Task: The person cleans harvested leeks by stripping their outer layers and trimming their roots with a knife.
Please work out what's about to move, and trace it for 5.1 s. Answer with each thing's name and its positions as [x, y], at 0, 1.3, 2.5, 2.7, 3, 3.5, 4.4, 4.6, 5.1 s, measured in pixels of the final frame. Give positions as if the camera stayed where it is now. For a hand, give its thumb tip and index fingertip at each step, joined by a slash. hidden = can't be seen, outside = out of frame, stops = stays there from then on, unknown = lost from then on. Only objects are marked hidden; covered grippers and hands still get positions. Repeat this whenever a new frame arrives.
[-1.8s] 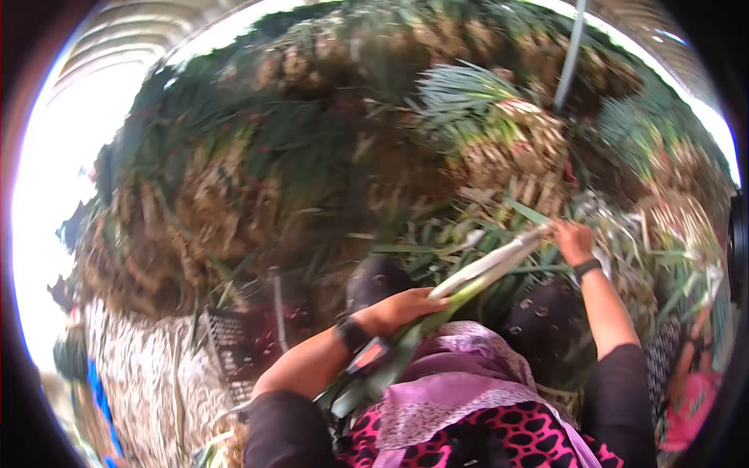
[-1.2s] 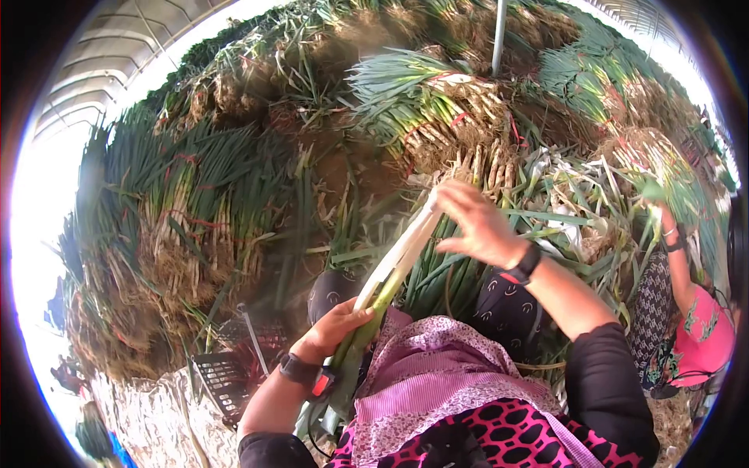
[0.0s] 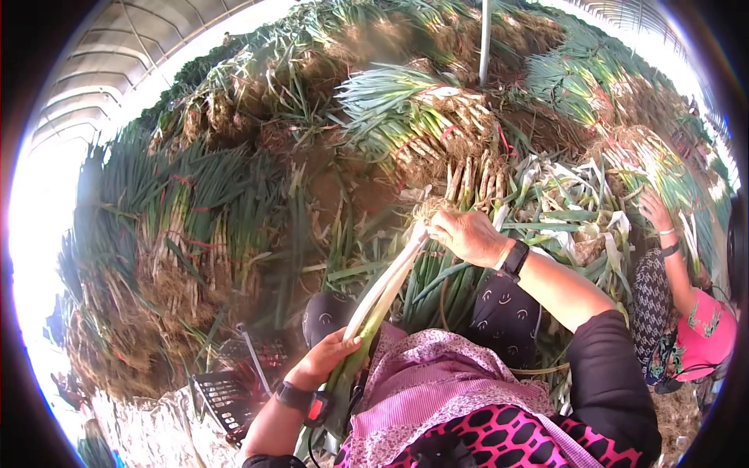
bunch of peeled leeks: [370, 314] [311, 399] hidden hidden hidden hidden hidden hidden hidden
knife-like peeling tool with hose: hidden hidden hidden hidden hidden hidden [427, 148] [452, 166] [500, 196]
left hand: [360, 339]/[367, 335] [283, 335]/[314, 329] outside outside [262, 400]/[247, 387] [445, 284]/[449, 288] [438, 224]/[435, 209] [471, 224]/[461, 207] [485, 238]/[486, 234]
right hand: [435, 237]/[439, 227] [312, 412]/[297, 401] [400, 277]/[406, 266] [419, 318]/[432, 304] [423, 302]/[418, 298] [487, 295]/[494, 255] [560, 281]/[565, 269] [525, 229]/[535, 190] [500, 194]/[496, 189]

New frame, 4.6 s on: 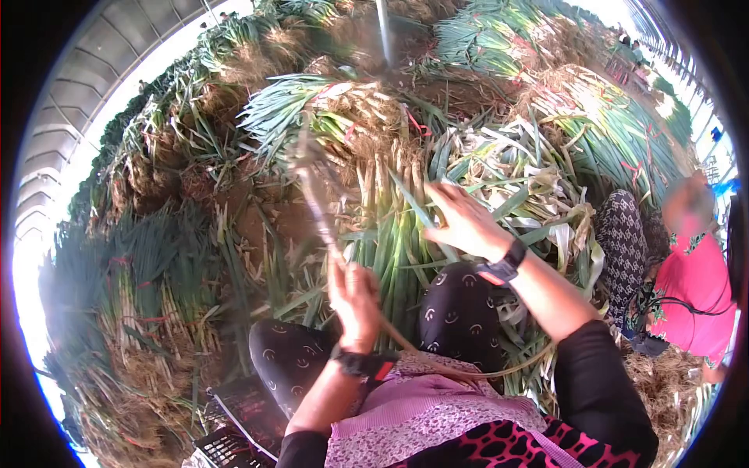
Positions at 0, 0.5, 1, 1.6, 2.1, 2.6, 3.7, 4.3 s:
knife-like peeling tool with hose: [316, 201] [402, 202] [426, 185] [435, 200] [441, 254] [437, 293] [417, 286] [415, 245]
slender leek: hidden hidden [404, 204] [396, 217] [387, 220] [409, 232] [404, 246] [404, 245]
left hand: [354, 264]/[342, 243] [394, 257]/[396, 250] [405, 234]/[397, 228] [380, 245]/[389, 244] [392, 242]/[386, 228] [417, 259]/[404, 239] [411, 272]/[409, 262] [409, 277]/[408, 269]
right hand: [432, 241]/[436, 189] [401, 200]/[397, 194] [424, 196]/[419, 188] [435, 215]/[430, 199] [441, 295]/[438, 266] [438, 321]/[450, 302] [417, 302]/[427, 292] [411, 254]/[421, 253]

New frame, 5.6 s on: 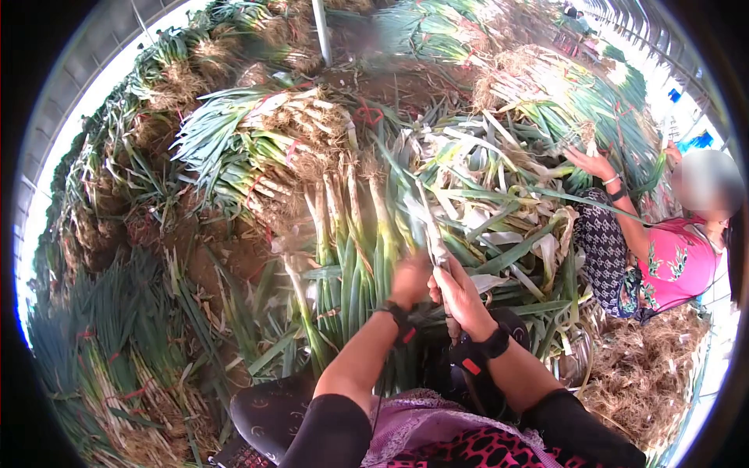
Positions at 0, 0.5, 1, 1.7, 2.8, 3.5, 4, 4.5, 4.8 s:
knife-like peeling tool with hose: [435, 243] [430, 233] [434, 251] [397, 355] [364, 284] [388, 289] [404, 293] [408, 281] [416, 276]
thick leek: [385, 232] [383, 224] [334, 272] [335, 300] [328, 296] [360, 316] [308, 302] [304, 325] [304, 325]
left hand: [426, 265]/[421, 262] [392, 259]/[375, 255] [347, 291]/[341, 273] [364, 308]/[355, 290] [354, 310]/[353, 297] [329, 312]/[319, 307] [326, 322]/[319, 320] [332, 318]/[330, 317] [348, 321]/[341, 318]
right hand: [438, 270]/[431, 258] [432, 259]/[428, 242] [433, 281]/[430, 265] [410, 383]/[417, 351] [370, 305]/[384, 287] [379, 328]/[383, 324] [403, 343]/[408, 306] [411, 326]/[425, 287] [425, 320]/[416, 279]

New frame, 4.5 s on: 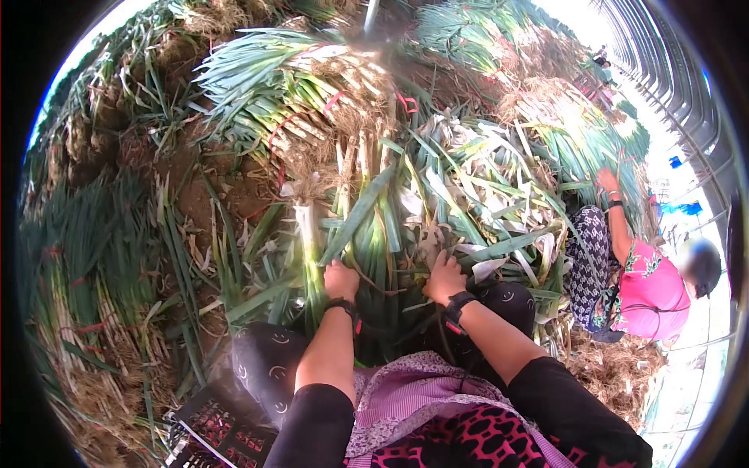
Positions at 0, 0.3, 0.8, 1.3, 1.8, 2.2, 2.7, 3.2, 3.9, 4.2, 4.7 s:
knife-like peeling tool with hose: [432, 243] [466, 228] [425, 279] [402, 293] [388, 249] [388, 268] hidden hidden hidden hidden hidden
thick leek: [312, 267] [312, 267] [312, 267] [312, 267] [312, 267] [312, 267] [312, 267] [316, 250] [371, 195] [391, 182] [410, 190]
leek with long leaves: [363, 240] [355, 242] [380, 232] [367, 237] [368, 238] [362, 239] [400, 241] [367, 229] [391, 202] [411, 189] [425, 195]
left hand: [343, 269]/[339, 268] [358, 275]/[350, 271] [384, 260]/[364, 240] [378, 261]/[353, 246] [379, 264]/[356, 250] [375, 265]/[354, 254] [372, 271]/[378, 265] [330, 261]/[331, 267] [294, 273]/[289, 272] [314, 279]/[299, 277] [302, 282]/[291, 281]
right hand: [427, 287]/[446, 252] [469, 268]/[462, 233] [435, 319]/[437, 303] [413, 327]/[417, 314] [389, 267]/[400, 264] [393, 286]/[403, 278] [387, 253]/[392, 253] [354, 246]/[352, 251] [382, 228]/[372, 227] [399, 216]/[390, 210] [412, 216]/[404, 215]

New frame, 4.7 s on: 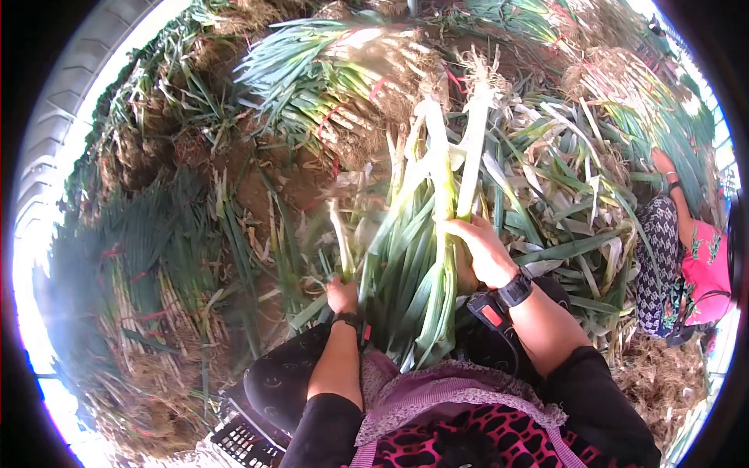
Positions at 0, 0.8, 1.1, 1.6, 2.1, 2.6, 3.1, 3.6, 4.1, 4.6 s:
slender leek: [346, 260] [359, 56] [272, 207] [303, 230] [105, 65] [353, 365] [377, 372] [258, 372] [290, 343] [329, 347]
thick leek: [445, 199] [497, 62] [327, 255] [333, 282] hidden [410, 458] [408, 434] [274, 410] [300, 385] [335, 394]
leek with long leaves: [466, 201] [552, 157] [370, 282] [373, 306] [72, 152] outside [428, 449] [296, 416] [338, 404] [376, 428]
left hand: [353, 277]/[343, 276] [351, 176]/[297, 160] [330, 370]/[334, 312] [399, 411]/[360, 309] unknown
right hand: [449, 227]/[442, 225] [459, 288]/[422, 238] [342, 366]/[310, 343] [352, 389]/[388, 348] [414, 378]/[575, 199] [368, 375]/[356, 322] [460, 178]/[457, 177] [530, 195]/[537, 174] [331, 383]/[340, 372] [347, 436]/[333, 421]

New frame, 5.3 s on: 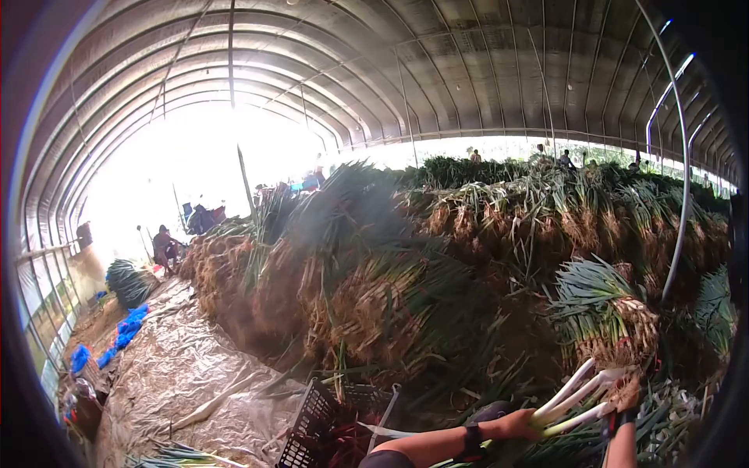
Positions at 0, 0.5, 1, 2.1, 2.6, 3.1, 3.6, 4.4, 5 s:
slender leek: [552, 400] [501, 384] [517, 391] [571, 311] [561, 313] [273, 360] hidden hidden hidden
thick leek: [561, 408] [509, 390] [524, 397] [577, 314] [568, 314] [278, 363] hidden hidden hidden
leek with long leaves: [566, 424] [521, 403] [534, 408] [583, 319] [575, 318] [283, 366] hidden hidden hidden
left hand: [538, 438]/[544, 423] [504, 414]/[506, 402] [517, 418]/[518, 409] [575, 333]/[574, 321] [578, 339]/[567, 318] [283, 348]/[272, 349] unknown
right hand: [633, 370]/[624, 370] [629, 409]/[643, 397] [624, 361]/[627, 359] [581, 290]/[574, 282] [575, 290]/[565, 281] [547, 389]/[547, 379] [526, 420]/[526, 410] outside outside

